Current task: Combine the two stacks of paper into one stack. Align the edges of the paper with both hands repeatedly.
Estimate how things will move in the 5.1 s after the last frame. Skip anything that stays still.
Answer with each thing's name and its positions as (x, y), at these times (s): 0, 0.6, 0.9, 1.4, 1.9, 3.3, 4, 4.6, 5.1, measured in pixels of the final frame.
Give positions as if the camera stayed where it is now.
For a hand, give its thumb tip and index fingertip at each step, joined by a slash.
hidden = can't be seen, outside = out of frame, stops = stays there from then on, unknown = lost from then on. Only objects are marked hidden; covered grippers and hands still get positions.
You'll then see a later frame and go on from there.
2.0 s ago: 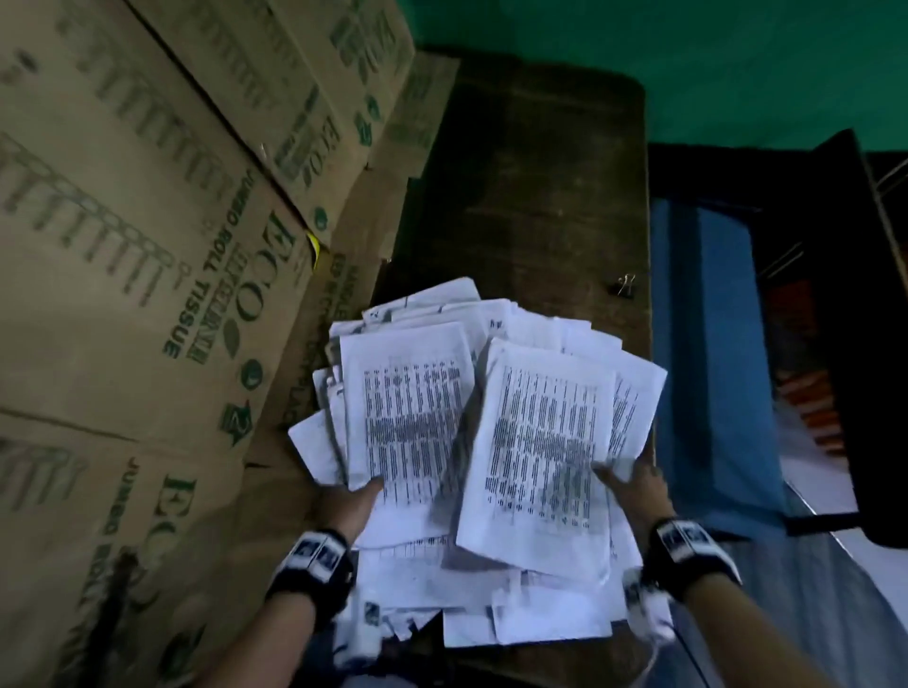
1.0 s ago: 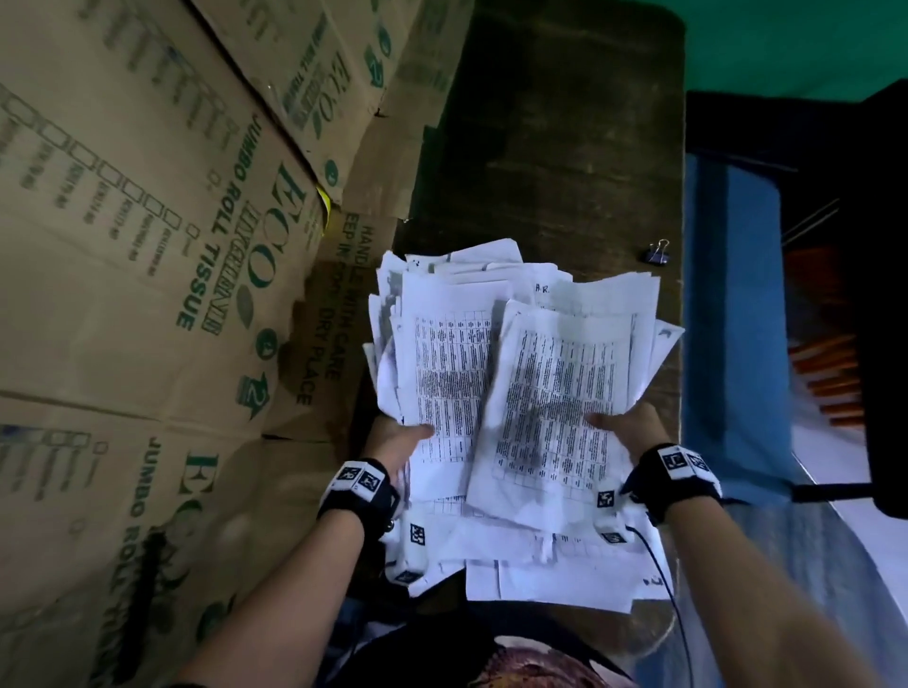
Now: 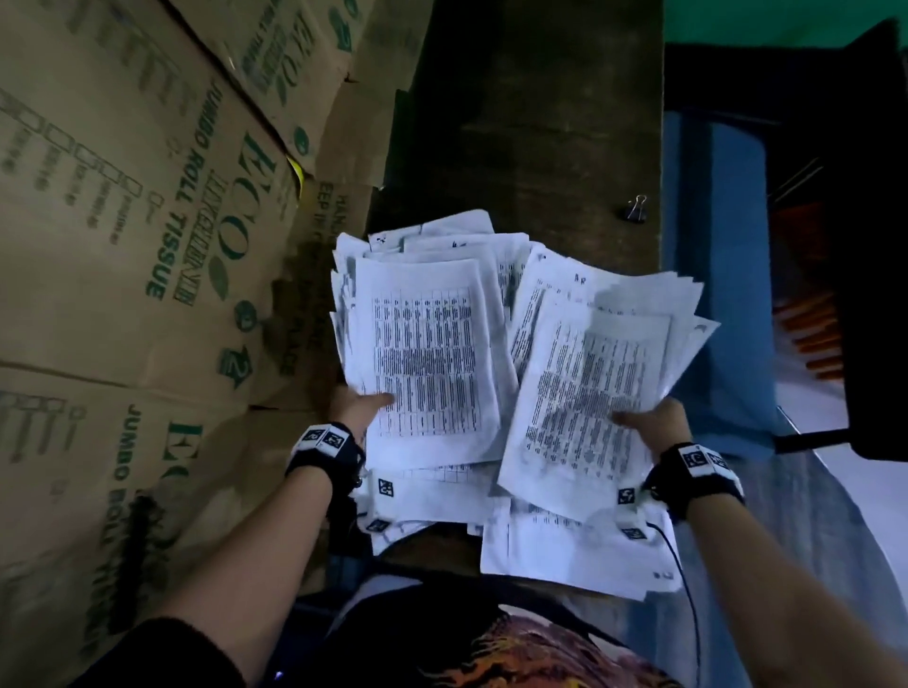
stack of printed paper: (423, 369) (439, 356) (414, 352) (386, 363) (400, 349) (563, 226) (530, 186) (524, 228) (529, 183)
stack of printed paper: (589, 409) (691, 310) (626, 274) (504, 352) (484, 354) (528, 292) (512, 283) (505, 295) (508, 255)
left hand: (397, 392)/(355, 390) (401, 385)/(383, 382) (404, 383)/(380, 375) (396, 336)/(393, 343) (427, 376)/(405, 368) (448, 308)/(415, 297) (441, 337)/(410, 306) (412, 323)/(402, 310) (436, 284)/(415, 261)
right hand: (604, 414)/(639, 419) (727, 361)/(747, 328) (661, 320)/(671, 299) (530, 350)/(556, 328) (521, 359)/(582, 340) (583, 332)/(589, 319) (580, 325)/(596, 292) (581, 337)/(596, 311) (587, 291)/(609, 251)

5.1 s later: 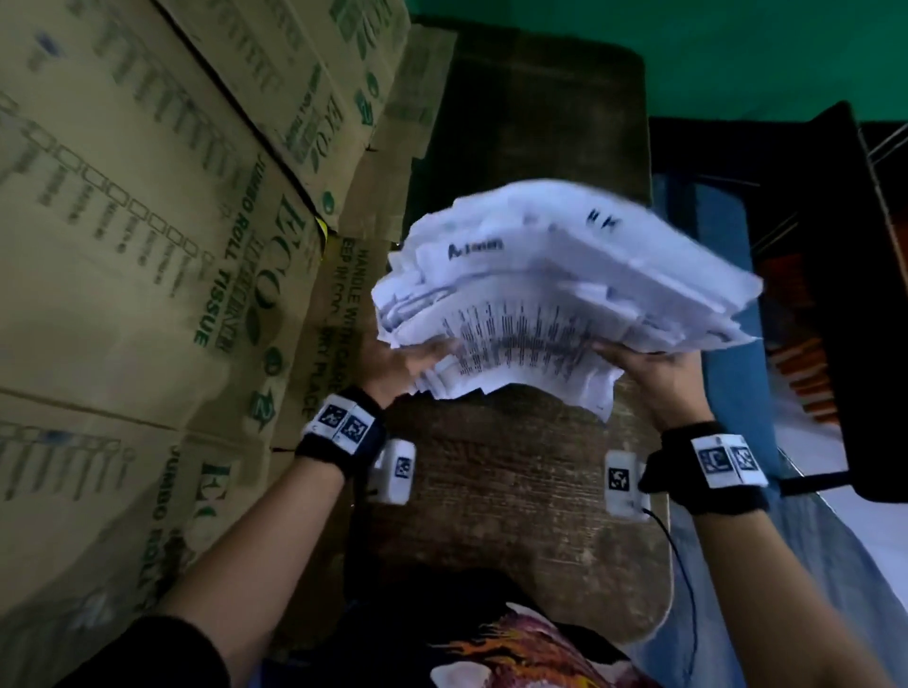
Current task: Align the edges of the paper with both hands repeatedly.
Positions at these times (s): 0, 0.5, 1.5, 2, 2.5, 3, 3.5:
stack of printed paper: (546, 248) (545, 282) (539, 303) hidden hidden hidden hidden
stack of printed paper: (528, 309) (528, 333) (524, 341) (526, 403) (495, 430) (495, 451) (514, 398)
left hand: (464, 335)/(441, 313) (482, 315)/(465, 302) (475, 336)/(449, 308) (410, 366)/(390, 299) (422, 417)/(402, 398) (425, 447)/(402, 435) (426, 393)/(417, 385)
right hand: (599, 341)/(618, 307) (568, 323)/(585, 307) (576, 358)/(577, 335) (548, 365)/(542, 346) (555, 374)/(575, 328) (565, 441)/(587, 440) (601, 417)/(618, 392)

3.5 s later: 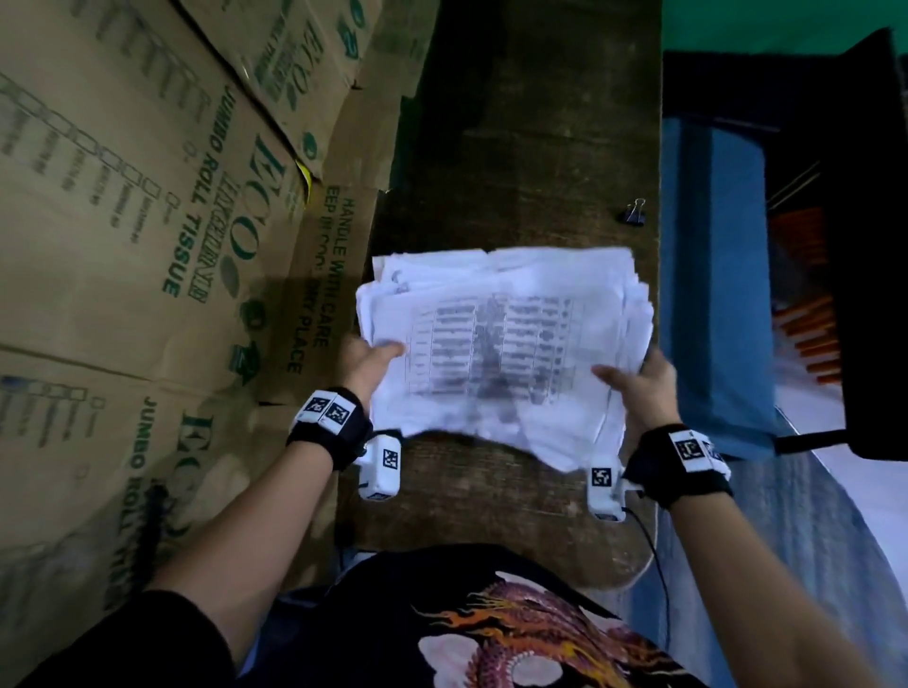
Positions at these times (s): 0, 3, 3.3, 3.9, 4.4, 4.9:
stack of printed paper: (499, 352) (511, 283) (505, 344) (513, 312) (521, 325) (507, 310)
left hand: (409, 346)/(399, 339) (404, 317)/(386, 304) (392, 352)/(379, 344) (407, 327)/(361, 299) (468, 287)/(459, 239) (437, 262)/(401, 246)
right hand: (589, 371)/(608, 346) (595, 340)/(609, 312) (610, 359)/(629, 346) (594, 282)/(605, 250) (580, 287)/(567, 252) (579, 311)/(594, 270)

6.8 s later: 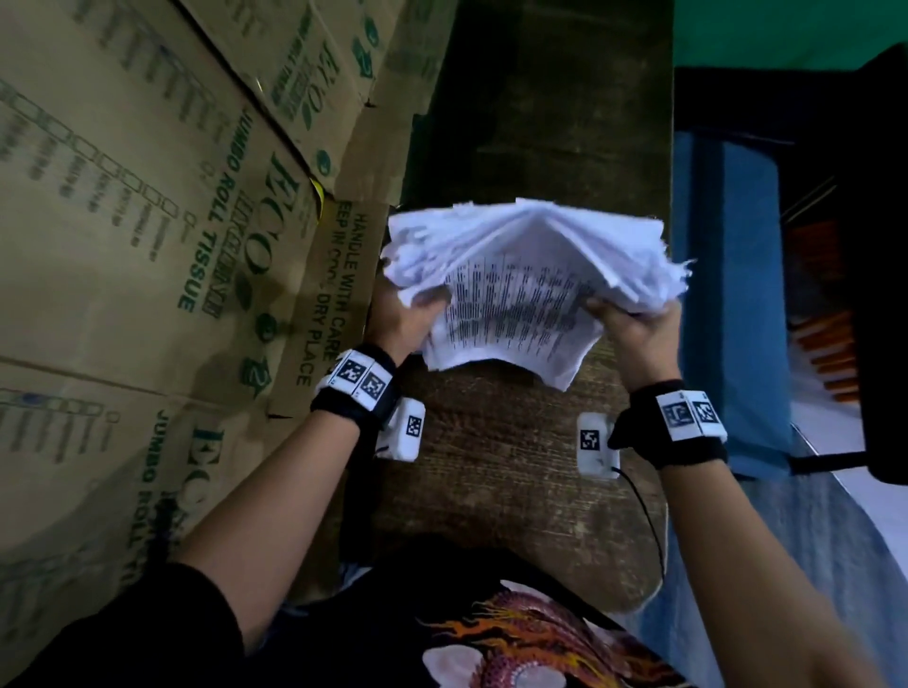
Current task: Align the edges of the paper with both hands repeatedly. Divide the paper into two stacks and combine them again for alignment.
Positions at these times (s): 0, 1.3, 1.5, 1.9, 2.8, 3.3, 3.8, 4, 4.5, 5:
stack of printed paper: hidden (450, 388) (452, 387) (452, 386) (467, 372) (476, 368) (447, 351) (382, 321) (398, 280) (500, 316)
stack of printed paper: (521, 291) (494, 402) (495, 399) (495, 399) (510, 413) (522, 428) (520, 453) (506, 445) (502, 453) (467, 498)
left hand: (454, 289)/(440, 282) (449, 346)/(444, 332) (443, 367)/(448, 342) (449, 364)/(449, 341) (466, 370)/(466, 356) (476, 399)/(479, 381) (418, 343)/(410, 331) (335, 306)/(326, 305) (330, 298)/(312, 281) (434, 316)/(414, 291)
right hand: (589, 299)/(598, 282) (488, 357)/(448, 339) (472, 345)/(449, 338) (489, 362)/(449, 327) (515, 346)/(488, 333) (522, 340)/(505, 347) (511, 345)/(492, 356) (457, 349)/(453, 346) (559, 390)/(593, 375) (571, 303)/(579, 278)

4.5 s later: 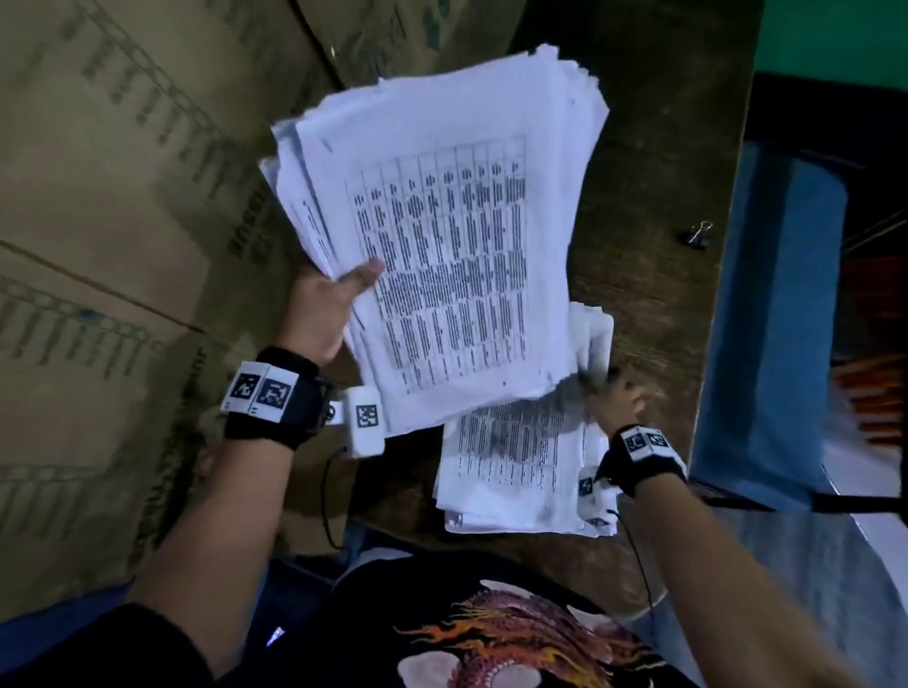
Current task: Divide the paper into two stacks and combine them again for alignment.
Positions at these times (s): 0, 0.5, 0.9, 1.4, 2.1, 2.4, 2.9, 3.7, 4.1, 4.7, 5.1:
stack of printed paper: (447, 248) (544, 298) (550, 293) (544, 276) (544, 278) (558, 270) (555, 276) (548, 273) (533, 269) (513, 414) (497, 421)
stack of printed paper: (525, 437) (509, 458) (509, 458) (509, 458) (509, 458) (509, 458) (509, 458) (509, 458) (509, 458) hidden hidden
left hand: (378, 257)/(363, 238) (477, 289)/(460, 262) (460, 294)/(452, 306) (468, 292)/(471, 256) (462, 289)/(452, 270) (462, 264)/(468, 258) (458, 273)/(463, 244) (495, 253)/(489, 238) (468, 328)/(429, 253) (462, 381)/(422, 317) (451, 394)/(412, 350)
right hand: (586, 386)/(623, 377) (621, 294)/(633, 269) (652, 325)/(665, 281) (605, 311)/(612, 288) (634, 301)/(640, 279) (644, 278)/(643, 277) (646, 283)/(647, 263) (611, 283)/(620, 245) (593, 274)/(602, 262) (558, 359)/(571, 337) (516, 342)/(512, 303)

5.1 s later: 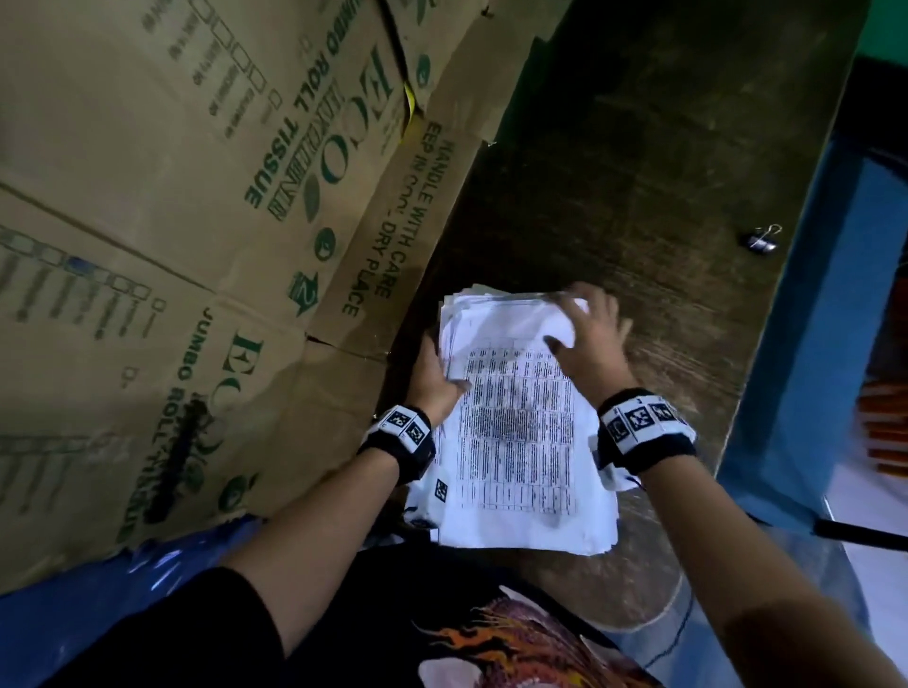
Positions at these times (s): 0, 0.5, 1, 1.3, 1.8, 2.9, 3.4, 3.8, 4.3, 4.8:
left hand: (472, 383)/(434, 329) (471, 381)/(443, 326) (473, 380)/(443, 323) (472, 379)/(445, 321) (474, 379)/(449, 324) (474, 379)/(448, 313) (459, 314)/(463, 285) (448, 301)/(453, 298) (462, 322)/(471, 318) (499, 347)/(494, 338)
right hand: (551, 337)/(552, 294) (510, 314)/(505, 297) (511, 332)/(512, 330) (504, 332)/(498, 295) (506, 337)/(506, 330) (506, 337)/(503, 335) (527, 361)/(515, 358) (517, 353)/(512, 349) (528, 368)/(515, 347) (555, 386)/(539, 351)

